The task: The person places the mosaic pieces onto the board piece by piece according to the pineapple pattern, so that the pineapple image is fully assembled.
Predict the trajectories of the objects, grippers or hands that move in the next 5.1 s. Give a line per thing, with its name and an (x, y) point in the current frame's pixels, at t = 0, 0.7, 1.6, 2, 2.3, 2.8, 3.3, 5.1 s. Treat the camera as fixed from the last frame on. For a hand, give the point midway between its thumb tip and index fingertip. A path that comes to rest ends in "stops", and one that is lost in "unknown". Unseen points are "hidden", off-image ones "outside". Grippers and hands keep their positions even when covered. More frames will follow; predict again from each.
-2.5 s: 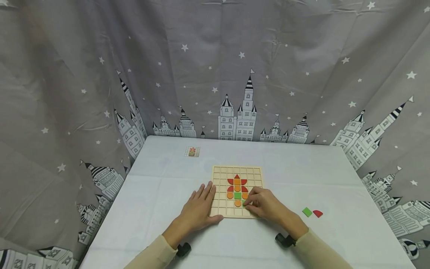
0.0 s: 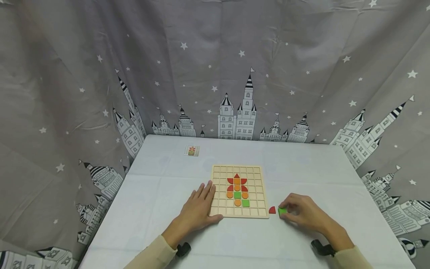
green square tile: (283, 212) (266, 203) (238, 203) (233, 203) stops
right hand: (272, 213) (256, 204) (231, 203) (225, 204) (225, 205) (222, 204) (221, 204) (295, 212)

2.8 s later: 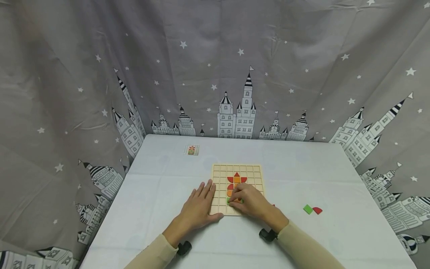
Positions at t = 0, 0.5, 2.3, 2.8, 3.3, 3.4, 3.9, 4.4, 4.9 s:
green square tile: (308, 209) (308, 209) (308, 209) (308, 208) (302, 205) (299, 205) (284, 203) (265, 205) (250, 209)
right hand: (222, 203) (221, 203) (295, 210) (296, 207) (290, 205) (288, 205) (274, 203) (256, 205) (241, 209)

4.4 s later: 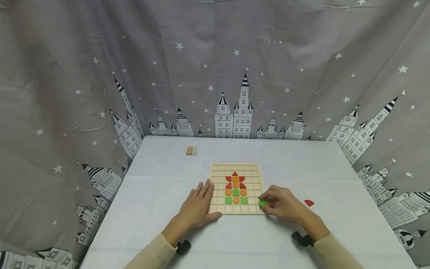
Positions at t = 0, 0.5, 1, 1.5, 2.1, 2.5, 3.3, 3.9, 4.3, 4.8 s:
green square tile: (263, 203) (248, 207) (239, 208) stops
right hand: (254, 204) (239, 207) (233, 211) (229, 211) (229, 211) (234, 208) (259, 204) stops

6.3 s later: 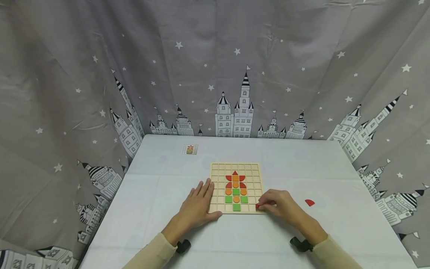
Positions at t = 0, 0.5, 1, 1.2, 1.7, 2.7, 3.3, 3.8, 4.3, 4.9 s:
red quarter-circle tile: (259, 207) (250, 208) (247, 208) stops
right hand: (251, 206) (242, 209) (239, 210) (239, 210) (237, 209) (241, 207) (272, 200) (291, 203) (296, 204) (290, 202)

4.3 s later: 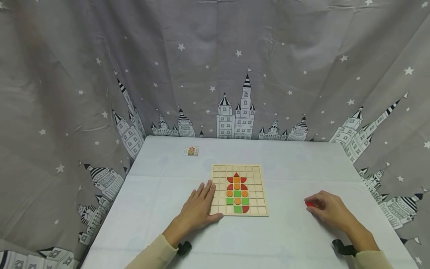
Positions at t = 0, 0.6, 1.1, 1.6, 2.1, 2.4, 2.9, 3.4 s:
red quarter-circle tile: (310, 204) (303, 202) (290, 203) (271, 202) (254, 207) (245, 208) (231, 211) (229, 211)
right hand: (297, 206) (291, 204) (279, 204) (261, 205) (244, 207) (235, 208) (223, 212) (221, 214)

